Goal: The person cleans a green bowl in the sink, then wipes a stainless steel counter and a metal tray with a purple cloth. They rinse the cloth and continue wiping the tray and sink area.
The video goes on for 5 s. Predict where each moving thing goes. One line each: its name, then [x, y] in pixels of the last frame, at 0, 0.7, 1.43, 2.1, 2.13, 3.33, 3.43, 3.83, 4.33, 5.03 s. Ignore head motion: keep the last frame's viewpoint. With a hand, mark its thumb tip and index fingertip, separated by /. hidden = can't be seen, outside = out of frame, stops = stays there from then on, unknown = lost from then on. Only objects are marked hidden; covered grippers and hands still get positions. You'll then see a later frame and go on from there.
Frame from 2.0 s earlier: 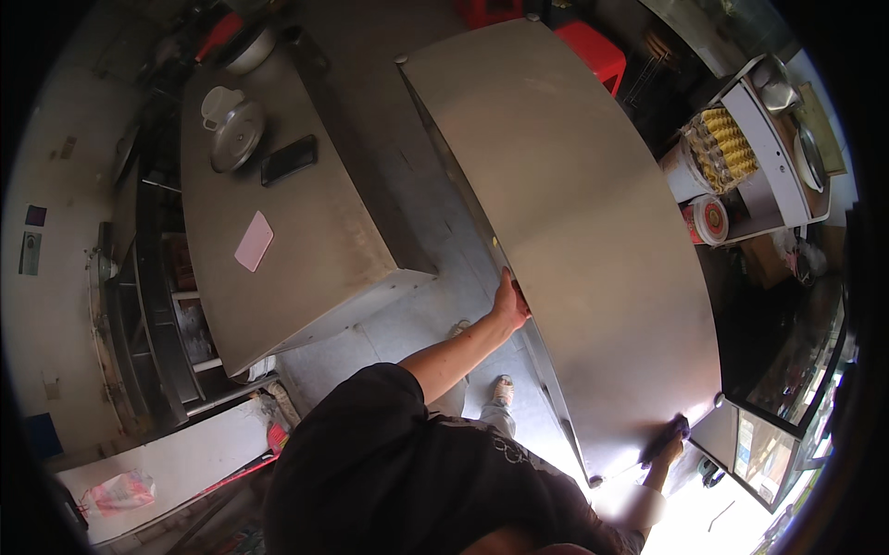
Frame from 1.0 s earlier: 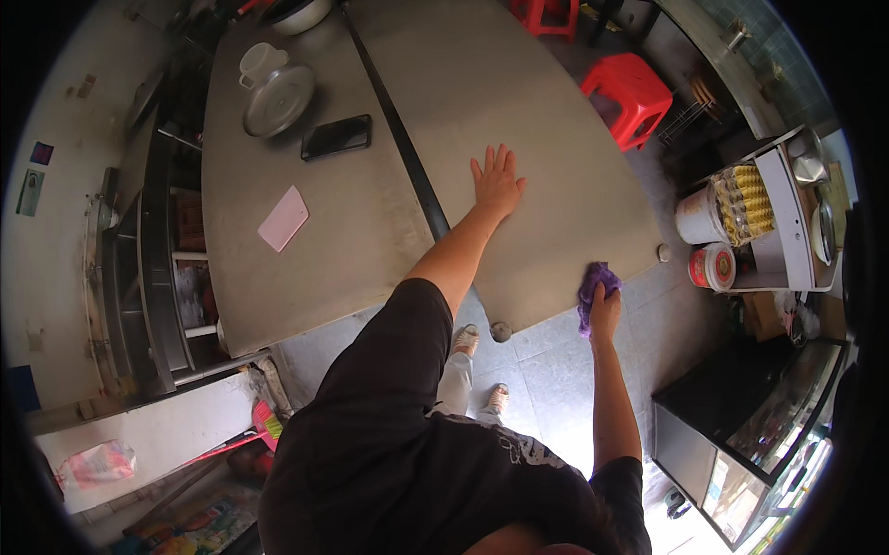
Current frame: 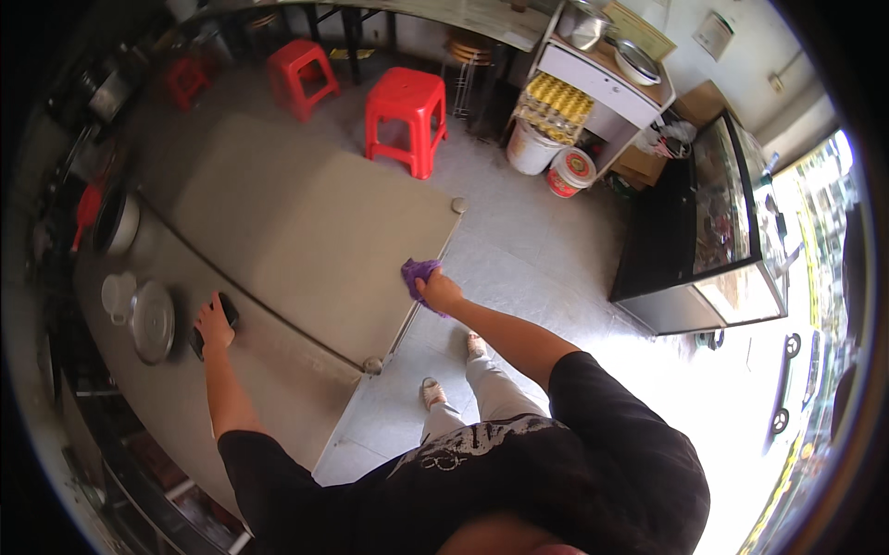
purple cloth: [418, 276] [575, 244] [595, 183] [606, 169] [607, 164] [566, 129] [566, 126] [567, 126] [568, 111] outside
black smartphone: [215, 323] [472, 122] [522, 48] [514, 40] [514, 40] [516, 47] stops
left hand: [226, 332]/[215, 293] [464, 143]/[490, 116] [516, 55]/[536, 51] [519, 48]/[523, 51] [520, 47]/[524, 50] [516, 8]/[519, 9] [516, 8]/[518, 10] [516, 7]/[518, 9] [522, 1]/[523, 1] outside
right hand: [416, 279]/[438, 276] [580, 226]/[561, 235] [600, 184]/[594, 183] [605, 170]/[603, 175] [606, 165]/[604, 170] [560, 124]/[561, 135] [561, 122]/[562, 131] [561, 122]/[563, 131] [568, 108]/[570, 114] outside

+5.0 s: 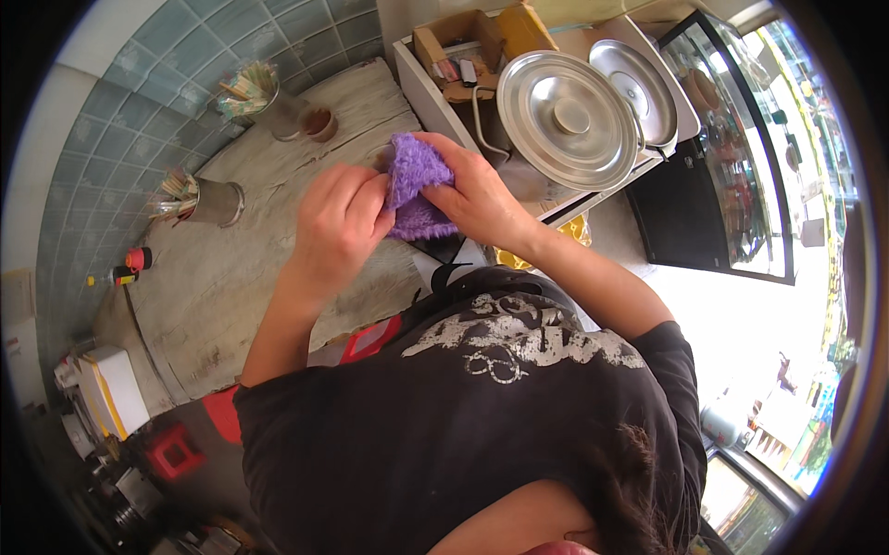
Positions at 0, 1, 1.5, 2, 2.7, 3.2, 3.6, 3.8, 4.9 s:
purple cloth: [415, 186] [448, 178] [409, 166] [434, 193] [418, 172] [445, 230] [446, 232] [446, 232] [546, 253]
small clear plastic lid: hidden [385, 175] [388, 137] [368, 151] [357, 144] [312, 110] [315, 113] [315, 113] hidden
left hand: [385, 204]/[386, 183] [378, 176]/[389, 157] [368, 164]/[393, 139] [343, 155]/[378, 127] [362, 165]/[360, 141] [336, 115]/[308, 101] [336, 116]/[312, 105] [334, 116]/[312, 108] [333, 104]/[306, 83]
right hand: [430, 180]/[411, 135] [458, 179]/[450, 140] [430, 162]/[428, 147] [455, 185]/[433, 157] [441, 172]/[438, 160] [466, 229]/[441, 200] [468, 235]/[440, 204] [467, 234]/[439, 203] [551, 256]/[549, 224]

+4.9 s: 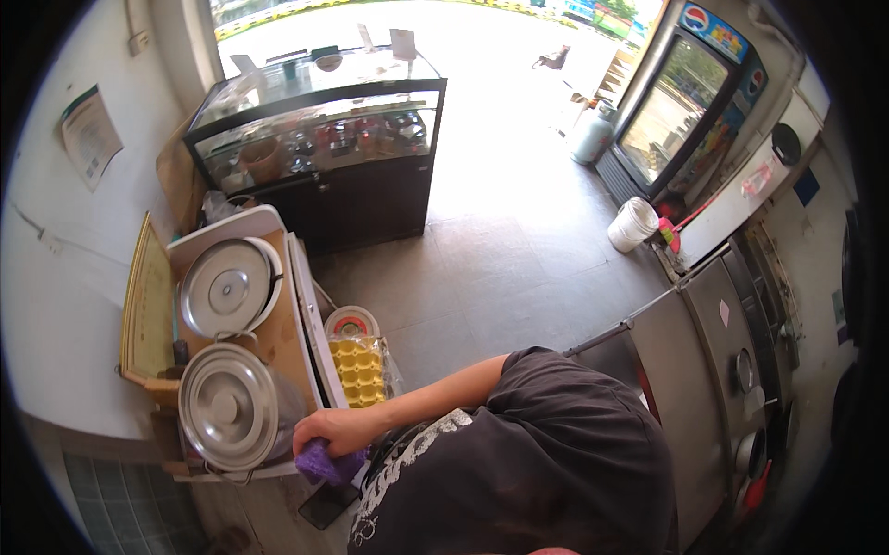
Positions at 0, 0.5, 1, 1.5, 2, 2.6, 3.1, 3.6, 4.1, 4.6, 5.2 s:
purple cloth: [325, 461] [520, 282] [596, 231] [633, 204] [687, 281] [644, 198] [615, 172] [592, 154] [550, 123] [516, 106] [479, 89]
left hand: outside [496, 256]/[483, 249] [589, 218]/[591, 219] [636, 209]/[645, 210] [662, 204]/[666, 206] [621, 175]/[619, 174] [585, 143]/[582, 141] [513, 160]/[509, 162] [491, 134]/[487, 137] [468, 107]/[464, 110] [433, 113]/[431, 116]
right hand: [329, 457]/[302, 455] [521, 276]/[510, 264] [601, 237]/[601, 216] [646, 210]/[635, 210] [689, 280]/[695, 283] [653, 201]/[648, 194] [633, 246]/[631, 247] [593, 151]/[587, 150] [553, 120]/[546, 120] [534, 113]/[529, 115] [480, 86]/[475, 87]

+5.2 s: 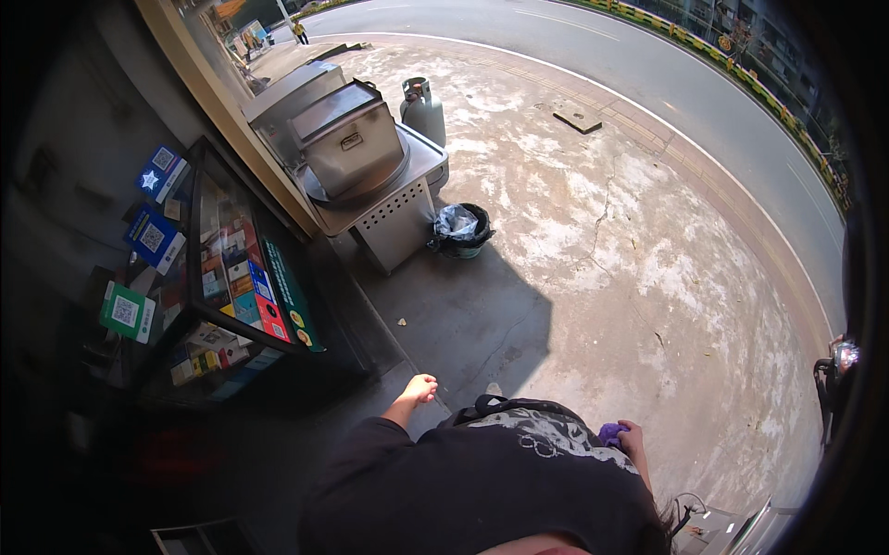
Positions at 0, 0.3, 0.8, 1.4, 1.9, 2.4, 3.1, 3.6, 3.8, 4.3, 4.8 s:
purple cloth: [611, 436] [625, 364] [630, 256] [543, 162] [423, 108] [384, 104] [322, 103] [370, 133] [404, 165] [493, 250] [516, 408]
steel steamer box with drawers: [347, 142] [347, 142] [347, 142] [347, 142] [347, 142] [345, 135] [360, 123] [434, 157] [485, 191] [572, 249] [605, 354]
left hand: [435, 384]/[436, 382] [461, 330]/[461, 328] [471, 250]/[471, 253] [387, 153]/[384, 154] [354, 153]/[350, 162] [352, 155]/[352, 157] [362, 118]/[358, 123] [476, 127]/[466, 143] [542, 169]/[531, 185] [660, 211]/[653, 231] [710, 276]/[707, 302]
right hand: [621, 435]/[619, 421] [618, 394]/[616, 386] [631, 249]/[622, 248] [543, 155]/[539, 157] [420, 102]/[417, 104] [329, 112]/[327, 117] [331, 102]/[332, 106] [380, 131]/[381, 135] [416, 163]/[417, 167] [495, 239]/[498, 247] [512, 386]/[515, 392]

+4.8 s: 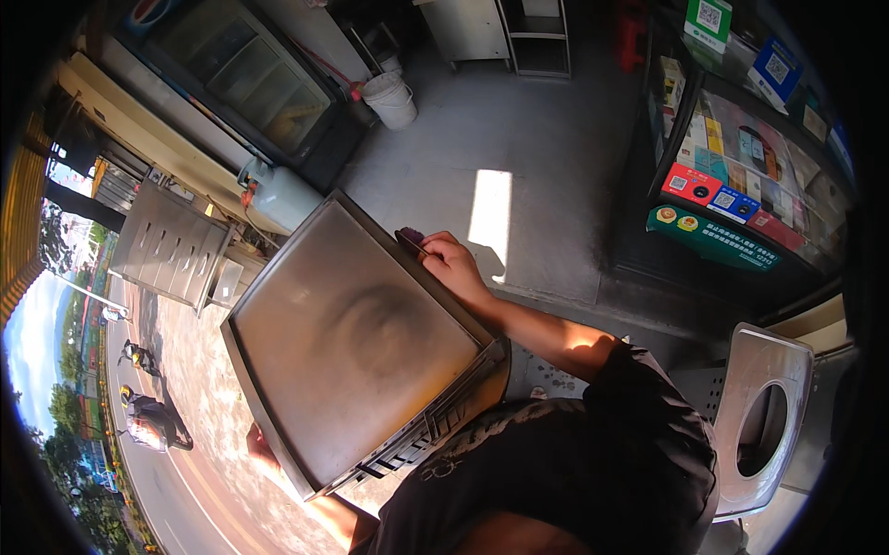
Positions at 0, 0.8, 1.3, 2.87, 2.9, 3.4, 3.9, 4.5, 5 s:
purple cloth: [410, 240] [396, 78] [398, 15] outside outside outside outside outside outside
steel steamer box with drawers: [361, 344] [347, 136] [356, 57] outside outside outside outside [349, 9] [346, 9]
left hand: [250, 427]/[257, 407] [259, 167]/[271, 162] [276, 79]/[285, 74] [328, 2]/outside [328, 2]/[331, 0] outside [325, 2]/[327, 1] [323, 10]/[326, 11] outside
right hand: [426, 257]/[423, 258] [402, 87]/[401, 89] [403, 19]/[402, 22] outside outside outside outside outside outside

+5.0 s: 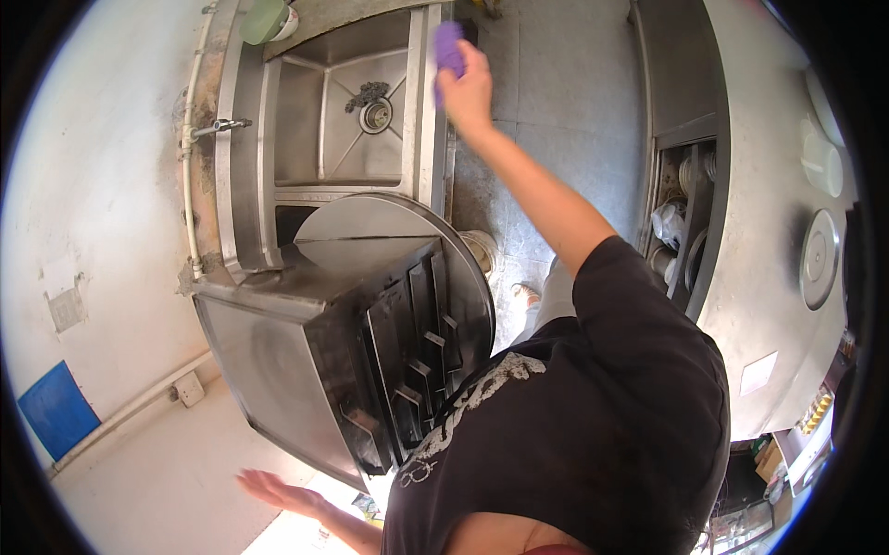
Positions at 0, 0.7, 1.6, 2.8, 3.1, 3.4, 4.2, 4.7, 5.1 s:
purple cloth: [447, 53] [447, 59] [447, 70] [436, 177] [349, 250] [312, 229] [290, 189] [281, 173] [308, 124]
steel steamer box with drawers: [347, 354] [347, 354] [347, 354] [350, 330] [344, 332] [359, 328] [373, 341] [377, 335] [367, 341]
left hand: [262, 471]/[246, 465] [282, 375]/[239, 358] unknown
right hand: [436, 75]/[448, 50] [448, 59]/[445, 50] [436, 87]/[430, 72] [451, 183]/[425, 160] [389, 250]/[352, 246] [356, 238]/[337, 249] [305, 263]/[299, 277] [299, 172]/[291, 183] [339, 209]/[343, 218]

